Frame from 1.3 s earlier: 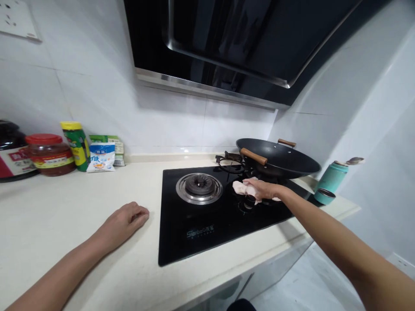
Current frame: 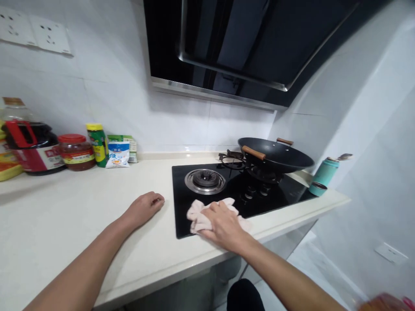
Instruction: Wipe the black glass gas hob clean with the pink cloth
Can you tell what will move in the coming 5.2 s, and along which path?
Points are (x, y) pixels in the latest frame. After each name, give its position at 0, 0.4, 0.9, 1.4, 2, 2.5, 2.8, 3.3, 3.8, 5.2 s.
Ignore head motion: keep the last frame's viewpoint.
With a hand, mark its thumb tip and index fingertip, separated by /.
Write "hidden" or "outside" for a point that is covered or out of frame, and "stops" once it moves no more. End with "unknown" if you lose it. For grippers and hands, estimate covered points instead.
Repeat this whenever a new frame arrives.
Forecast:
pink cloth: (209, 217) (194, 222) (268, 204) (300, 196) (220, 224) (156, 255) (230, 206) (232, 203) (199, 218) (309, 232)
left hand: (165, 201)/(164, 203) (162, 200)/(161, 202) (163, 199)/(161, 201) (163, 199)/(161, 201) (165, 209)/(164, 208) (97, 264)/(100, 259) (94, 262)/(97, 258) (88, 263)/(92, 259) (87, 264)/(91, 262) (85, 258)/(86, 255)
right hand: (197, 233)/(199, 217) (184, 249)/(185, 224) (268, 214)/(267, 206) (289, 191)/(299, 190) (211, 238)/(218, 224) (148, 246)/(146, 237) (228, 182)/(223, 187) (225, 185)/(225, 179) (189, 214)/(195, 197) (306, 226)/(301, 217)

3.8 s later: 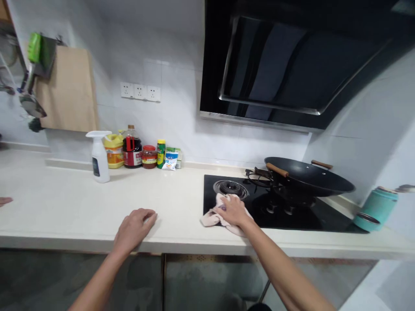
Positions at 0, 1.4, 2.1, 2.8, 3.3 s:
pink cloth: (222, 215) (337, 258) (314, 242) (244, 241) (190, 250)
right hand: (215, 208)/(221, 198) (333, 250)/(329, 241) (306, 234)/(305, 233) (229, 231)/(233, 233) (183, 242)/(184, 235)

